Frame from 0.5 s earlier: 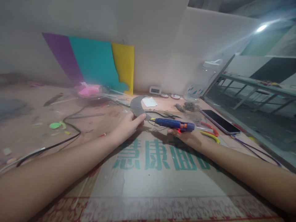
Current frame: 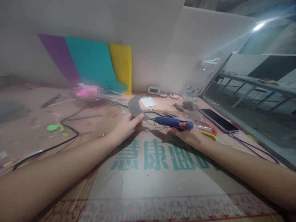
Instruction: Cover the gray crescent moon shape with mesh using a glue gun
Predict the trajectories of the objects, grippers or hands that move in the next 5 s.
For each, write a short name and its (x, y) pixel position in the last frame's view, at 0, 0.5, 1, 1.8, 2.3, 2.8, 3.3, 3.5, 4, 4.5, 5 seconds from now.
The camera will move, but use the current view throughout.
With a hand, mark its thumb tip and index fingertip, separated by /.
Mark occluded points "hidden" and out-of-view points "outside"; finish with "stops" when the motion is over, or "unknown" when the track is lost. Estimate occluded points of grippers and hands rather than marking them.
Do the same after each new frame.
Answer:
blue hot glue gun: (175, 123) (175, 122) (174, 121) (166, 97) (159, 97) stops
gray crescent moon cutout: (134, 106) (134, 106) (134, 105) (135, 106) (134, 105) (132, 102) (137, 106) (137, 106) (139, 108) (139, 109) (141, 110)
left hand: (144, 114)/(140, 123) (144, 115)/(140, 124) (144, 115)/(140, 124) (144, 115)/(140, 125) (145, 115)/(141, 124) (144, 112)/(139, 120) (146, 117)/(142, 122) (146, 117)/(141, 123) (149, 118)/(143, 129) stops
right hand: (167, 127)/(171, 128) (166, 127)/(171, 128) (167, 125)/(169, 125) (166, 105)/(169, 104) (158, 103)/(161, 102) (156, 121)/(155, 119) (157, 120)/(154, 121) (160, 116)/(158, 118) (158, 119)/(156, 121) (164, 116)/(159, 113) (157, 124)/(154, 117)

